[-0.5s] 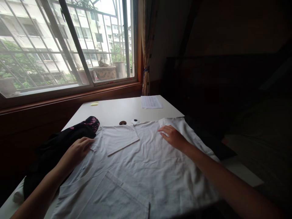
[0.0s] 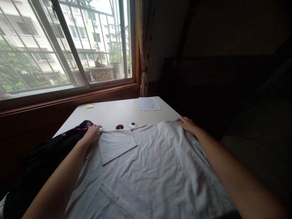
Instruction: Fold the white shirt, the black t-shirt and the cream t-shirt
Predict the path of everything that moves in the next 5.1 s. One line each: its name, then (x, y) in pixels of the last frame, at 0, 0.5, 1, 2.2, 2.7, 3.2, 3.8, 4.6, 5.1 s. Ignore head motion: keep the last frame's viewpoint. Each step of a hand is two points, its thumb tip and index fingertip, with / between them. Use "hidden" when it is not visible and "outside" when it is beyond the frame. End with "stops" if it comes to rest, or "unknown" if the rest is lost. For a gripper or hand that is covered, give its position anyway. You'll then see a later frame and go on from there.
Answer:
white shirt: (144, 167) (145, 163) (147, 154) (154, 144) (155, 156) (155, 160) (154, 159) (150, 156) (150, 159)
left hand: (102, 130)/(102, 128) (99, 131)/(99, 131) (99, 116)/(98, 117) (100, 115)/(98, 114) (83, 149)/(86, 147) (83, 157)/(86, 155) (82, 158)/(84, 158) (81, 178)/(82, 181) (87, 181)/(93, 179)
right hand: (179, 122)/(177, 119) (182, 118)/(182, 119) (188, 105)/(187, 106) (222, 102)/(223, 101) unknown

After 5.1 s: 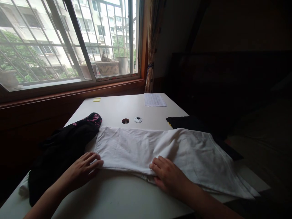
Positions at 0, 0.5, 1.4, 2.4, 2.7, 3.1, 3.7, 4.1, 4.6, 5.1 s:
white shirt: (155, 151) (156, 154) (155, 155) (155, 162) (155, 162) (154, 160) (155, 159) (153, 161) (151, 160) (154, 158)
left hand: (97, 166)/(103, 164) (98, 165)/(101, 165) (97, 166)/(99, 164) (92, 168)/(95, 165) (101, 139)/(102, 135) (106, 134)/(103, 134) (105, 132)/(105, 129) (138, 146)/(138, 136) (118, 140)/(118, 131) (114, 143)/(117, 136)
right hand: (157, 176)/(150, 171) (215, 180)/(207, 177) (241, 196)/(231, 190) (256, 178)/(250, 176) (218, 137)/(216, 136) (209, 134)/(210, 135) (212, 133)/(213, 133) (150, 144)/(147, 135) (154, 142)/(155, 132) (159, 143)/(158, 135)

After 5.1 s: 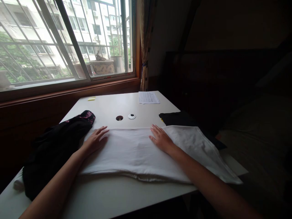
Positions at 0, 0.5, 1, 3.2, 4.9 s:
white shirt: (146, 151) (147, 151) (147, 152) (148, 157) (142, 159)
left hand: (107, 138)/(110, 132) (109, 171)/(108, 172) (97, 166)/(98, 173) (90, 146)/(85, 137) (80, 146)/(77, 136)
right hand: (150, 137)/(150, 130) (143, 176)/(144, 175) (147, 178)/(144, 182) (163, 192)/(157, 191) unknown

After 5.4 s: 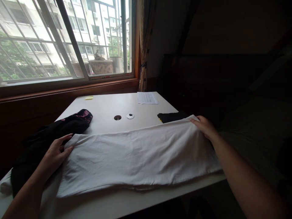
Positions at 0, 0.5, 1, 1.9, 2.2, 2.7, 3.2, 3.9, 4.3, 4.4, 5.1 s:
white shirt: (138, 155) (140, 148) (142, 145) (141, 144) (141, 146) stops
left hand: (75, 146)/(72, 135) (86, 147)/(89, 143) (108, 174)/(108, 175) (81, 181)/(84, 182) (78, 181)/(78, 189) (82, 183)/(83, 186) (125, 174)/(127, 170) (122, 172)/(122, 180) (122, 176)/(122, 177) (125, 170)/(126, 170) (107, 132)/(105, 129)
right hand: (190, 119)/(191, 119) (181, 118)/(180, 115) (136, 174)/(139, 169) (140, 161)/(137, 163) (140, 170)/(137, 170) (151, 169)/(148, 171) (166, 169)/(162, 172) (168, 172)/(163, 174) (171, 177)/(162, 174) (171, 176)/(163, 173) (185, 123)/(188, 123)

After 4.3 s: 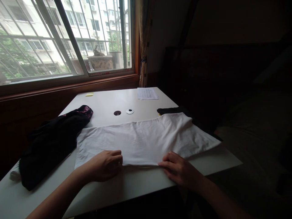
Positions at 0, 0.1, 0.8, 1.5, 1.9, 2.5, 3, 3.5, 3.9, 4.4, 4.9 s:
left hand: (119, 167)/(120, 168) (122, 161)/(124, 161) (107, 127)/(105, 125) (103, 126)/(101, 125) (133, 129)/(133, 121) (117, 130)/(116, 123) (101, 134)/(100, 126) (97, 134)/(96, 127) (100, 137)/(101, 128) (143, 169)/(150, 153) (155, 185)/(164, 166)
right hand: (167, 169)/(159, 165) (167, 168)/(159, 164) (185, 117)/(188, 117) (187, 116)/(188, 117) (160, 121)/(159, 115) (178, 120)/(177, 115) (184, 120)/(184, 116) (189, 120)/(189, 119) (189, 120)/(190, 121) stops

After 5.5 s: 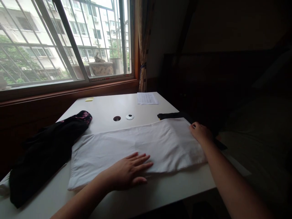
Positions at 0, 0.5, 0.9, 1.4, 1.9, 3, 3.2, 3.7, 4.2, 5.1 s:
white shirt: (142, 147) (144, 149) (143, 149) (142, 149) (146, 148) (121, 158) (121, 158) (125, 157) stops
left hand: (146, 183)/(153, 164) (111, 146)/(109, 135) (101, 147)/(102, 137) (100, 147)/(102, 138) (98, 149)/(101, 140) (91, 141)/(94, 134) (95, 144)/(98, 136) (96, 147)/(101, 143) (94, 139)/(97, 136) (110, 130)/(108, 132)
right hand: (191, 126)/(192, 127) (191, 126)/(192, 127) (190, 125)/(193, 129) (196, 132)/(202, 134) unknown

